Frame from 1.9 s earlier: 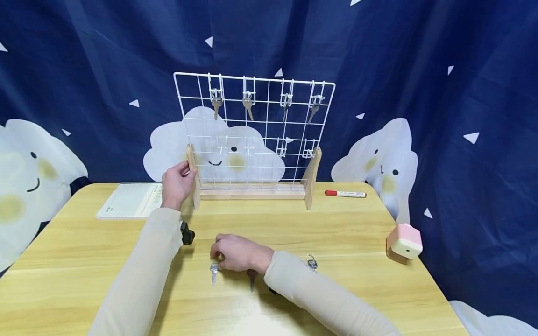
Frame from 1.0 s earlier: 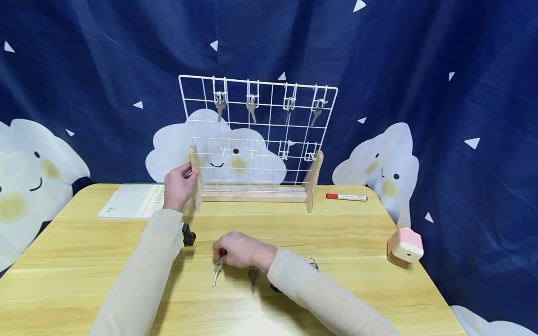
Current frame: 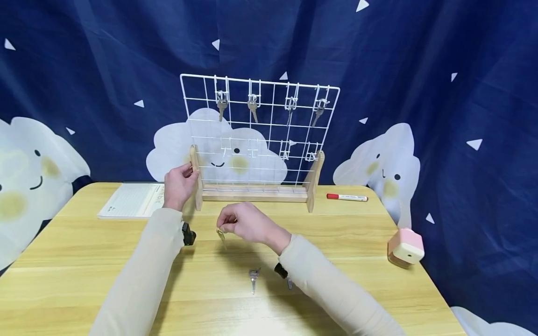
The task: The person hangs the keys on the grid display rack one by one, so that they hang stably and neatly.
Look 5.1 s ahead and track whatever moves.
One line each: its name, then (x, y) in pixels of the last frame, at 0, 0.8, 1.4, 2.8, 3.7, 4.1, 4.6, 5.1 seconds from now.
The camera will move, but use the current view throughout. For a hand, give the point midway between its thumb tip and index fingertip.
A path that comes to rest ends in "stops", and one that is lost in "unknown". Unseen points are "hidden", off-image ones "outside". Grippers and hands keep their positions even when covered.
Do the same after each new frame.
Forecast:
silver key with ring: (222, 237) (227, 203) (224, 176) (226, 162) stops
right hand: (217, 231) (224, 194) (222, 166) (232, 176) (251, 244) (257, 263) (257, 268) (257, 269)

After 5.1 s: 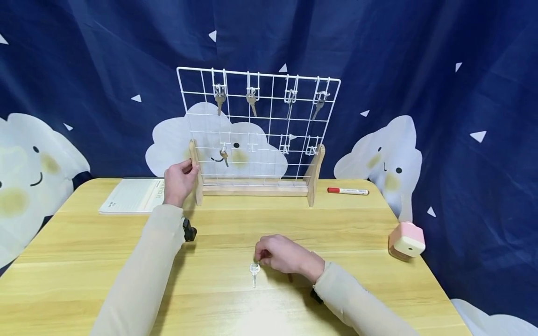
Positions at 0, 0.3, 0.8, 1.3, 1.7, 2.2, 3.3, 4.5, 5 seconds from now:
silver key with ring: (255, 273) (254, 273) (258, 259) (257, 247) (259, 223) (258, 206) (252, 174) (253, 162) (251, 158)
right hand: (258, 264) (259, 263) (258, 252) (259, 236) (259, 216) (258, 198) (250, 164) (252, 151) (255, 155)

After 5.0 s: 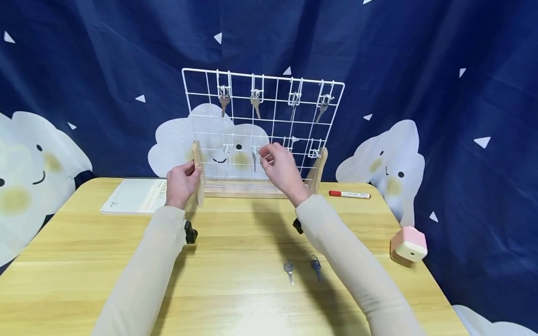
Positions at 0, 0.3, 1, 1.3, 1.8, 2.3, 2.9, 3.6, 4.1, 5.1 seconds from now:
metal key with ring: (288, 271) (288, 271) (288, 271) (288, 271) (289, 271) (290, 272) (287, 264) (286, 246) (288, 230) (288, 192)
right hand: (258, 157) (261, 174) (277, 235) (282, 254) (283, 262) (285, 264) (285, 257) (285, 238) (288, 224) (290, 181)

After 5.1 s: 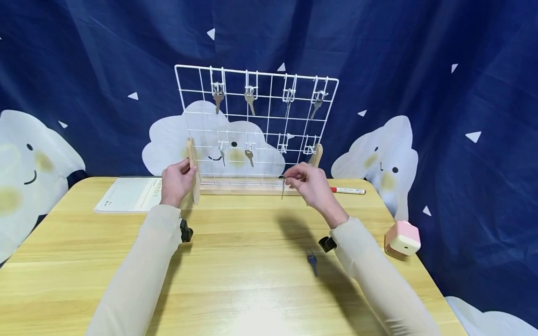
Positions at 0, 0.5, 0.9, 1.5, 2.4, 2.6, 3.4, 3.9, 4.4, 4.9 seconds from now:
metal key with ring: (283, 189) (284, 172) (285, 161) stops
right hand: (285, 178) (286, 162) (288, 154) (287, 152) (292, 193) (296, 209) (307, 247) (305, 255) (307, 254) (309, 251)

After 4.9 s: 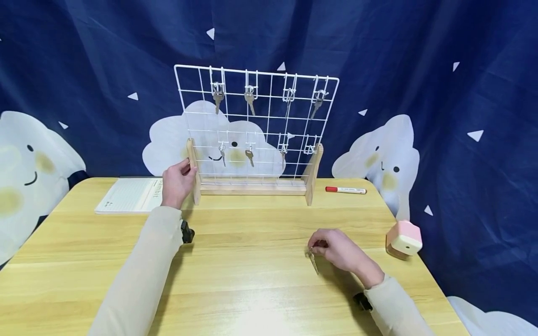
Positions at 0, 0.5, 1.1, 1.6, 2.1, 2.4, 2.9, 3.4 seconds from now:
dark metal key with ring: (313, 260) (309, 246) (308, 223) (308, 202) (316, 185) (316, 175) (316, 166) (314, 160)
right hand: (310, 251) (310, 241) (309, 218) (310, 193) (316, 176) (318, 167) (318, 156) (317, 151)

